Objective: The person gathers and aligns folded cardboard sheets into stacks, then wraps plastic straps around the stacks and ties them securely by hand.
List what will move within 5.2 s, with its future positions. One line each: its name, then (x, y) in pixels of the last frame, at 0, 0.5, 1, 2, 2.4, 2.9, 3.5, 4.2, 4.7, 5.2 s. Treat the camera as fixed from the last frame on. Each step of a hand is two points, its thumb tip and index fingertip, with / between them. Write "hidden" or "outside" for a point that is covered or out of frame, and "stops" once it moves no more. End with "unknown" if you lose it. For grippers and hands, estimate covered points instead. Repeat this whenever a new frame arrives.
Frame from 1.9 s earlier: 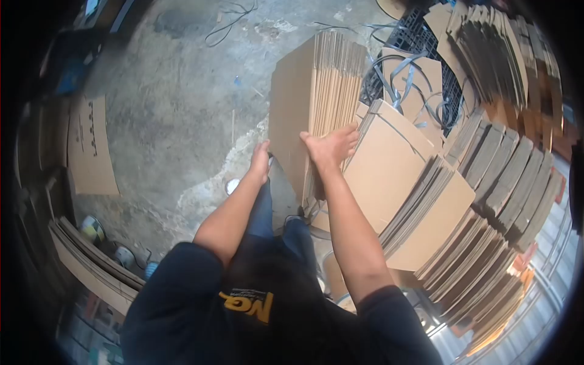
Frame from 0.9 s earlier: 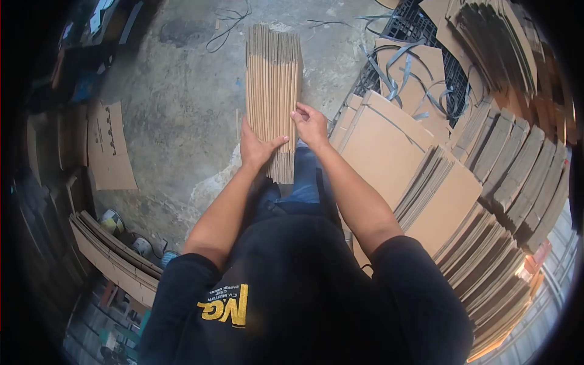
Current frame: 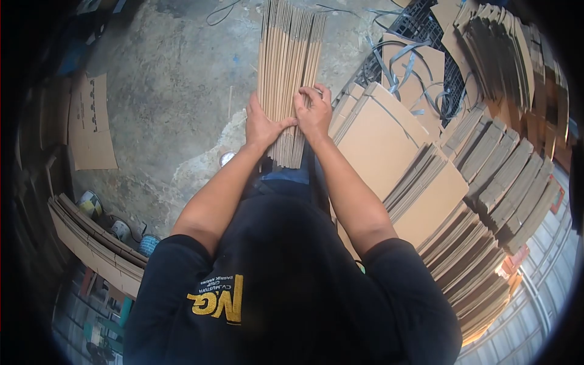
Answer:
stack of folded cardboard sheets: (287, 80) (289, 83) (288, 83) (287, 83) (285, 84) (285, 83) (285, 79) (316, 105) stops
single folded cardboard sheet: (431, 205) (431, 205) (431, 205) (431, 205) (431, 205) (431, 205) (431, 205) (431, 205) (412, 223) (422, 229)
left hand: (295, 122)/(259, 92) (291, 122)/(259, 90) (289, 123)/(263, 92) (285, 122)/(261, 93) (282, 121)/(257, 93) (282, 121)/(255, 92) (281, 117)/(253, 90) (305, 119)/(269, 87) (309, 116)/(274, 81) (310, 116)/(275, 85)
right hand: (301, 97)/(304, 91) (299, 96)/(301, 91) (294, 98)/(296, 90) (282, 97)/(285, 92) (275, 96)/(281, 90) (271, 97)/(279, 90) (267, 97)/(281, 89) (377, 225)/(376, 227) (382, 245)/(374, 242) (388, 253)/(386, 250)

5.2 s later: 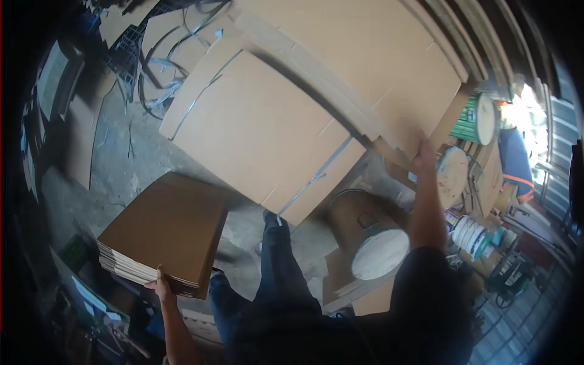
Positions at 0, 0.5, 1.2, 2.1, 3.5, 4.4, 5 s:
stack of folded cardboard sheets: (164, 237) (142, 270) (145, 288) (153, 297) (140, 291) stops
single folded cardboard sheet: (370, 64) hidden hidden (61, 269) hidden hidden hidden
left hand: (159, 265)/(146, 280) (161, 268)/(146, 284) (157, 283)/(147, 291) (153, 287)/(145, 295) (156, 295)/(145, 305) stops
right hand: (417, 130)/(415, 125) (519, 210)/(510, 180) unknown

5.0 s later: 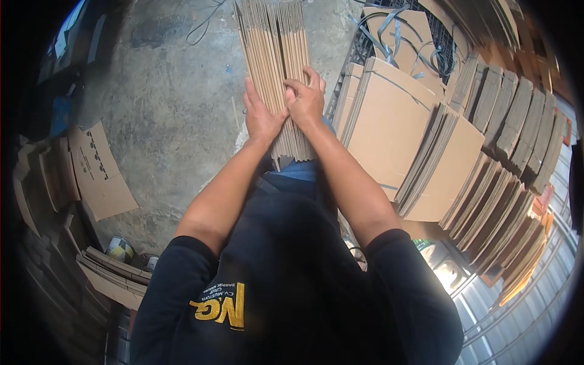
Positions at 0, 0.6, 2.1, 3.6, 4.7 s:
stack of folded cardboard sheets: (277, 78) (257, 79) (279, 73) (231, 84) (274, 74)
half stack of folded cardboard sheets: hidden (301, 74) (491, 151) (360, 121) (292, 76)
left hand: (291, 105)/(244, 79) (280, 107)/(233, 81) (306, 108)/(263, 72) (247, 111)/(202, 89) (280, 106)/(237, 76)
right hand: (289, 92)/(287, 83) (298, 89)/(310, 69) (560, 222)/(565, 206) (448, 89)/(413, 80) (289, 79)/(306, 60)

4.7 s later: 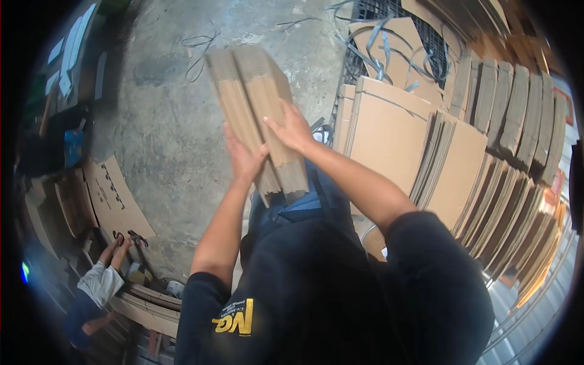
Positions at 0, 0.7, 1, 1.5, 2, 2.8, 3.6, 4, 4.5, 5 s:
stack of folded cardboard sheets: (255, 119) (264, 111) (259, 110) (265, 112) (277, 101) (271, 105) (263, 112) (244, 72) (270, 85) (256, 82)
half stack of folded cardboard sheets: (272, 119) (290, 103) hidden hidden hidden hidden hidden hidden hidden hidden
left hand: (266, 146)/(223, 124) (286, 144)/(244, 123) (280, 136)/(250, 123) (269, 165)/(294, 161) (283, 156)/(300, 154) (276, 163)/(293, 154) (278, 170)/(291, 157) (251, 122)/(264, 113) (260, 137)/(258, 143) (270, 89)/(235, 89)
right hand: (268, 122)/(283, 100) (281, 114)/(302, 90) (249, 92)/(288, 65) (239, 89)/(285, 52) (250, 21)/(285, 9) (229, 53)/(259, 54) (246, 59)/(255, 61) (261, 32)/(277, 32) (279, 126)/(299, 92) (266, 149)/(293, 129)

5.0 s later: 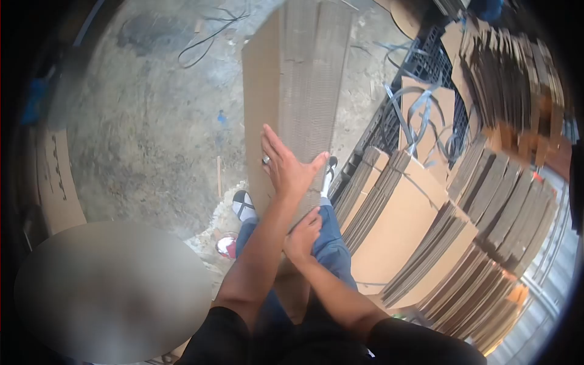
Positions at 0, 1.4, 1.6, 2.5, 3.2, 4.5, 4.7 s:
stack of folded cardboard sheets: (297, 123) (269, 115) (267, 117) (247, 135) (271, 108) (358, 69) (358, 69)
grey plastic strap: hidden (332, 188) (332, 188) (289, 195) (484, 99) hidden hidden
left hand: (325, 154)/(264, 127) (304, 160)/(270, 123) (302, 160)/(270, 122) (299, 159)/(274, 125) (312, 158)/(276, 119) unknown
right hand: (274, 229)/(321, 210) (336, 217)/(331, 219) (392, 184)/(388, 185) (319, 166)/(317, 167) (524, 165)/(523, 159) unknown

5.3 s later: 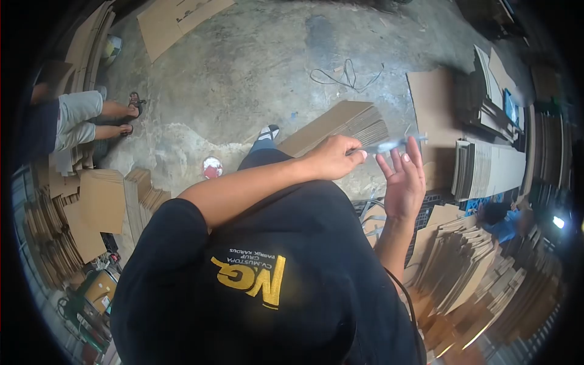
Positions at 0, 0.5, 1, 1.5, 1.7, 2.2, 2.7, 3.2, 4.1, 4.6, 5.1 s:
grey plastic strap: (376, 148) (374, 129) (357, 149) (361, 158) (360, 158) (364, 157) (370, 151) (370, 150) (382, 135) (312, 160) (327, 169)
left hand: (364, 156)/(358, 161) (372, 135)/(380, 143) (364, 156)/(365, 154) (364, 164)/(361, 163) (363, 164)/(360, 162) (368, 162)/(364, 160) (376, 156)/(370, 155) (377, 159)/(373, 159) (330, 62)/(327, 62) (297, 57)/(293, 65) (300, 72)/(279, 137)
right hand: (406, 156)/(411, 139) (354, 153)/(359, 148) (360, 164)/(358, 161) (365, 170)/(366, 165) (361, 173)/(361, 169) (366, 170)/(368, 164) (371, 167)/(373, 163) (377, 163)/(374, 164) (431, 220)/(429, 223) (408, 264)/(400, 259) (371, 253)/(363, 250)

